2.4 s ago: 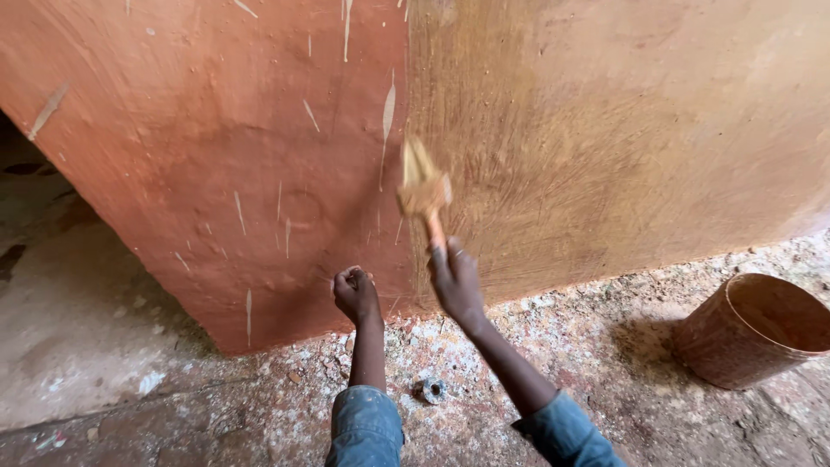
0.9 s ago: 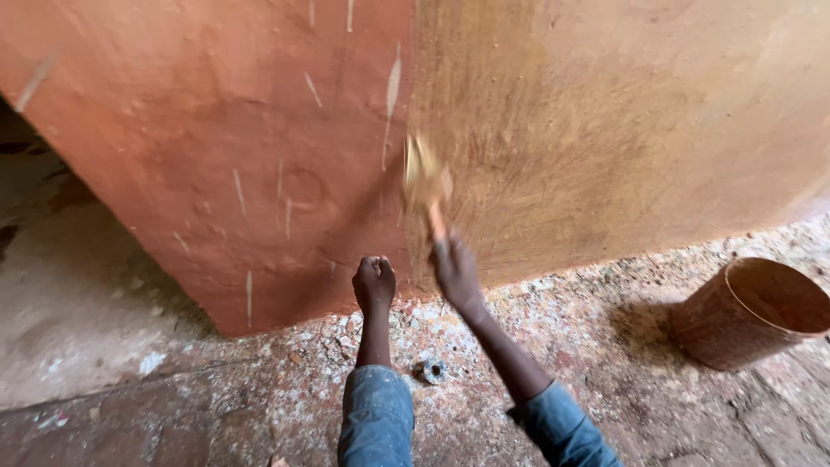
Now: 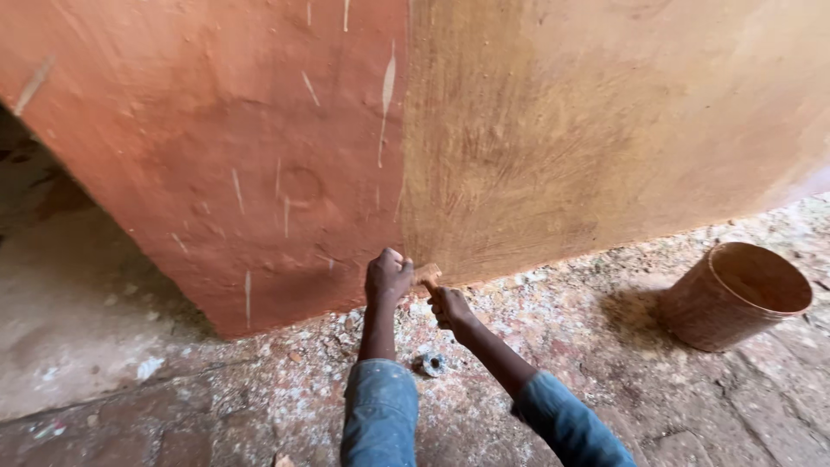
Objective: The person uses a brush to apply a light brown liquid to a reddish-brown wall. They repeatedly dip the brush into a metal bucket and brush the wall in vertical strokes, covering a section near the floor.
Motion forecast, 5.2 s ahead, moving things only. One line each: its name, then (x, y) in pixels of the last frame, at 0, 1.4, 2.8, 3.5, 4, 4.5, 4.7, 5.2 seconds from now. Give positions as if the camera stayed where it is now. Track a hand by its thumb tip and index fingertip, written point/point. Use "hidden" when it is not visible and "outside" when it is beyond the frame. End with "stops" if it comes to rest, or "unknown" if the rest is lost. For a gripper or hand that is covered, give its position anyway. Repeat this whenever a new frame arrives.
wooden-handled paintbrush: (428, 278) (563, 225) (739, 299) (803, 238) (678, 23) outside (413, 151) (420, 70)
left hand: (411, 261)/(400, 264) (505, 258)/(500, 257) (730, 336)/(730, 300) (645, 283)/(653, 244) (507, 135)/(503, 127) (410, 157)/(406, 156) (365, 163)/(347, 169) (361, 181)/(336, 180)
right hand: (439, 287)/(427, 298) (606, 226)/(606, 230) (760, 315)/(774, 319) outside (717, 55)/(716, 50) outside (440, 173)/(434, 155) (428, 197)/(440, 199)

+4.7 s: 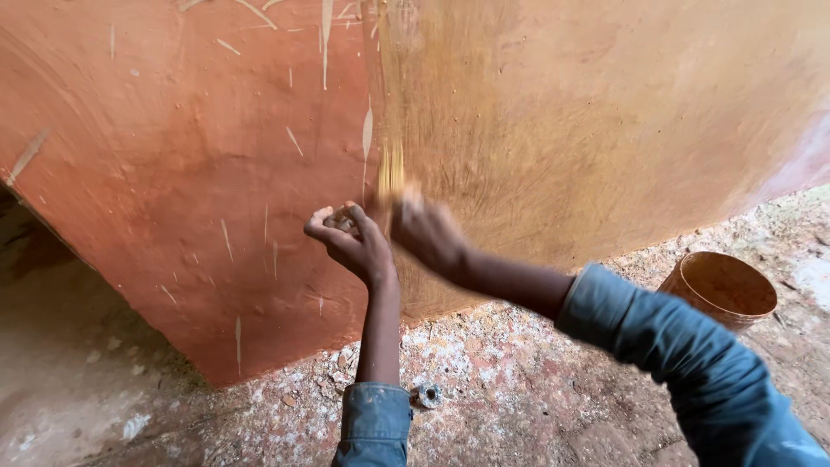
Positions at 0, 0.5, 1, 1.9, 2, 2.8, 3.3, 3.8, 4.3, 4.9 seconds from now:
wooden-handled paintbrush: (394, 192) (396, 122) (398, 26) (414, 319) (415, 307) (433, 172) (540, 198) (679, 126) (490, 250) (610, 196)
left hand: (351, 207)/(333, 213) (347, 223)/(323, 224) (388, 229)/(368, 220) (373, 261)/(338, 250) (385, 262)/(351, 251) (396, 263)/(361, 254) (464, 258)/(455, 234) (528, 206)/(517, 188) (514, 190)/(501, 176) (464, 215)/(449, 193)
right hand: (421, 211)/(415, 194) (411, 232)/(423, 233) (424, 22)/outside (429, 318)/(422, 321) (430, 271)/(438, 277) (463, 216)/(453, 180) (565, 212)/(565, 218) (677, 154)/(671, 146) (526, 256)/(533, 268) (604, 212)/(599, 230)

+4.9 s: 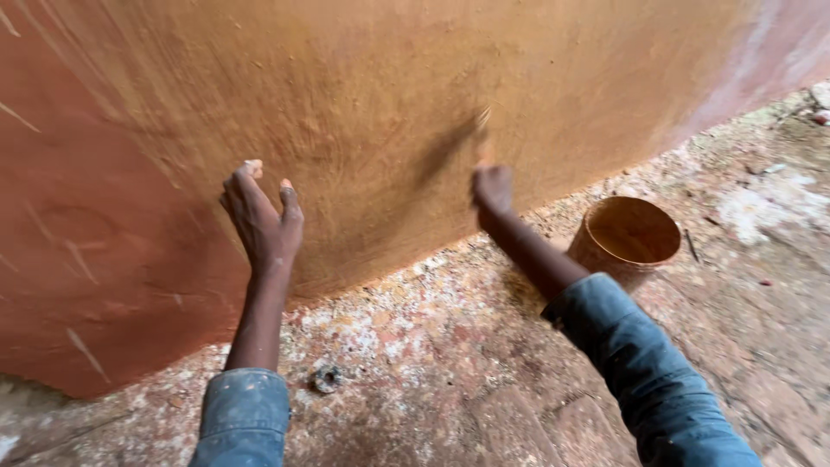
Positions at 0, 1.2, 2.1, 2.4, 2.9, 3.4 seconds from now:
wooden-handled paintbrush: (482, 140) (429, 194) (573, 189) (412, 224) (428, 225) (466, 218)
left hand: (285, 184)/(255, 161) (396, 178)/(378, 153) (377, 195)/(361, 177) (385, 202)/(371, 188) (372, 196)/(361, 189) (379, 207)/(371, 203)
right hand: (479, 160)/(474, 180) (452, 212)/(448, 219) (557, 179)/(550, 207) (442, 259)/(430, 249) (452, 237)/(442, 237) (472, 239)/(468, 243)

